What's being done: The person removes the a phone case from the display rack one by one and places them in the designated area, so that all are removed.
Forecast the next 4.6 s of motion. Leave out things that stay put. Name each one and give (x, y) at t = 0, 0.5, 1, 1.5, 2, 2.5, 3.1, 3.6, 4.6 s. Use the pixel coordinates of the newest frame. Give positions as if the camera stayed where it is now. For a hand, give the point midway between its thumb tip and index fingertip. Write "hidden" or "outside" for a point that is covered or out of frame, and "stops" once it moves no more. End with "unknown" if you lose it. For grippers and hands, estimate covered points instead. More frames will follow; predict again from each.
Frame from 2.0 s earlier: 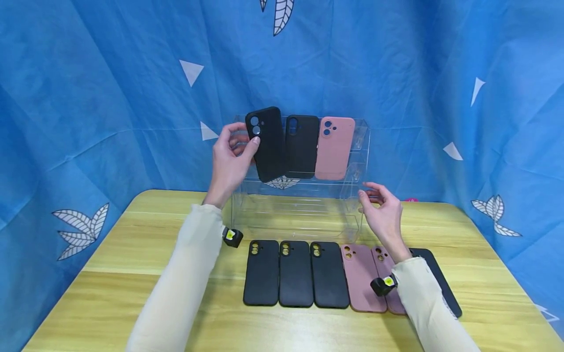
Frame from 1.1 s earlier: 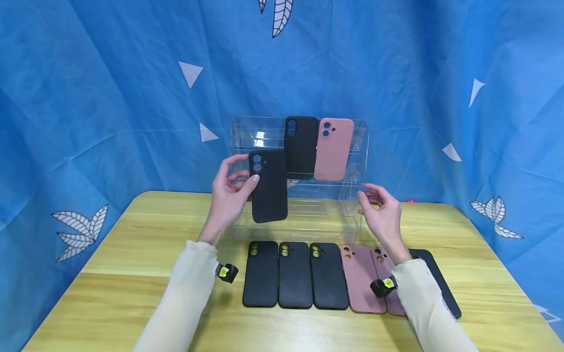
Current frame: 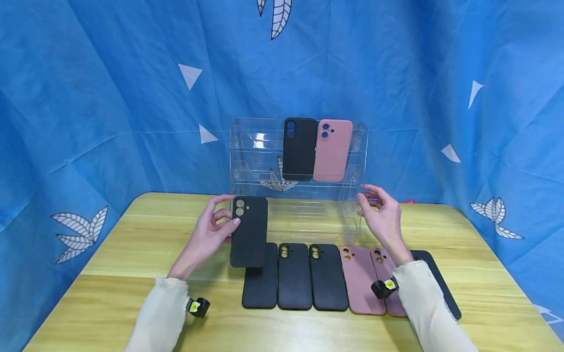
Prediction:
black phone case: (249, 232) (236, 250) (224, 265) (223, 273) (225, 274) (225, 276) (229, 279) stops
left hand: (239, 207) (231, 224) (222, 237) (224, 245) (226, 248) (227, 252) (220, 232) (229, 202) (268, 156)

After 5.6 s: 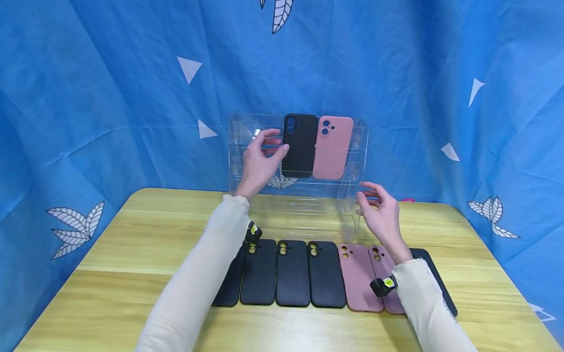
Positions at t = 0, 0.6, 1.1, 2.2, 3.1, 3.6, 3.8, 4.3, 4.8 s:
black phone case: (300, 146) (300, 146) (296, 142) (286, 154) (270, 183) (260, 194) (258, 198) (246, 205) (231, 215)
left hand: (286, 138) (288, 140) (285, 137) (273, 146) (257, 172) (247, 182) (244, 184) (232, 191) (219, 200)

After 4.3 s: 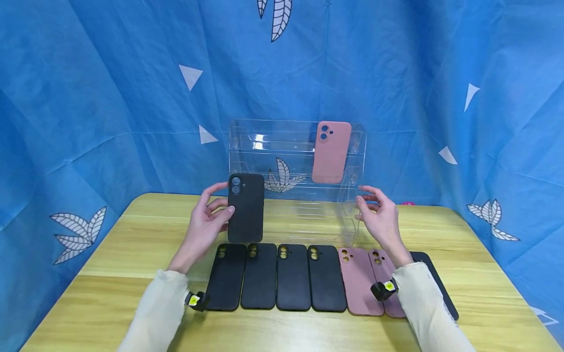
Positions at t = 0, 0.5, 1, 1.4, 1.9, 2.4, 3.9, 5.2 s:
black phone case: (246, 208) (231, 219) (212, 231) (202, 245) (192, 263) (192, 273) stops
left hand: (233, 195) (220, 204) (203, 214) (194, 223) (186, 239) (189, 251) (205, 222) (270, 176)

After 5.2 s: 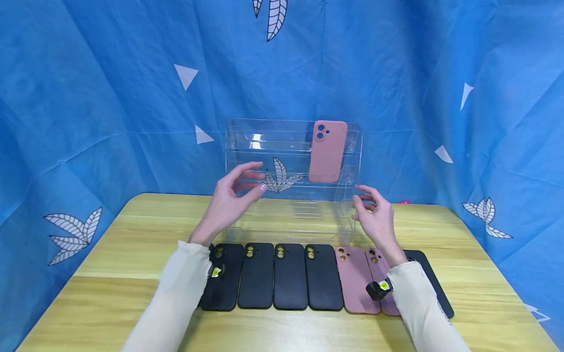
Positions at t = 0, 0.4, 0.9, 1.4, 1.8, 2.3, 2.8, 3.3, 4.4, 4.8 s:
pink phone case: (328, 152) (328, 152) (328, 152) (328, 152) (329, 151) (330, 152) (331, 153) (328, 150) (309, 154) (303, 161)
left hand: (267, 175) (284, 164) (301, 152) (309, 147) (313, 145) (317, 144) (319, 147) (314, 145) (296, 144) (289, 152)

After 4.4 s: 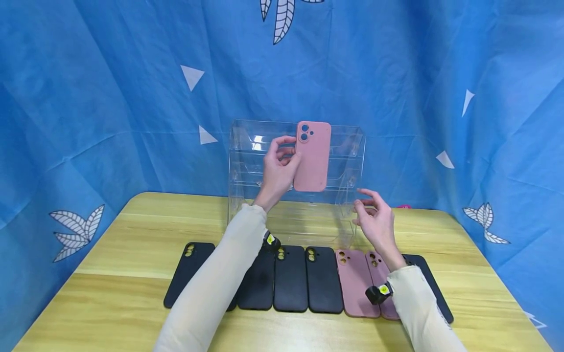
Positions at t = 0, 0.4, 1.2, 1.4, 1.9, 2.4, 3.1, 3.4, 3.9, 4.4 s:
pink phone case: (312, 156) (306, 163) (292, 175) (288, 179) (273, 190) (258, 200) (230, 213) (216, 220) (193, 237) (173, 252)
left hand: (300, 147) (293, 154) (279, 166) (274, 169) (259, 179) (244, 187) (217, 199) (204, 204) (184, 216) (168, 229)

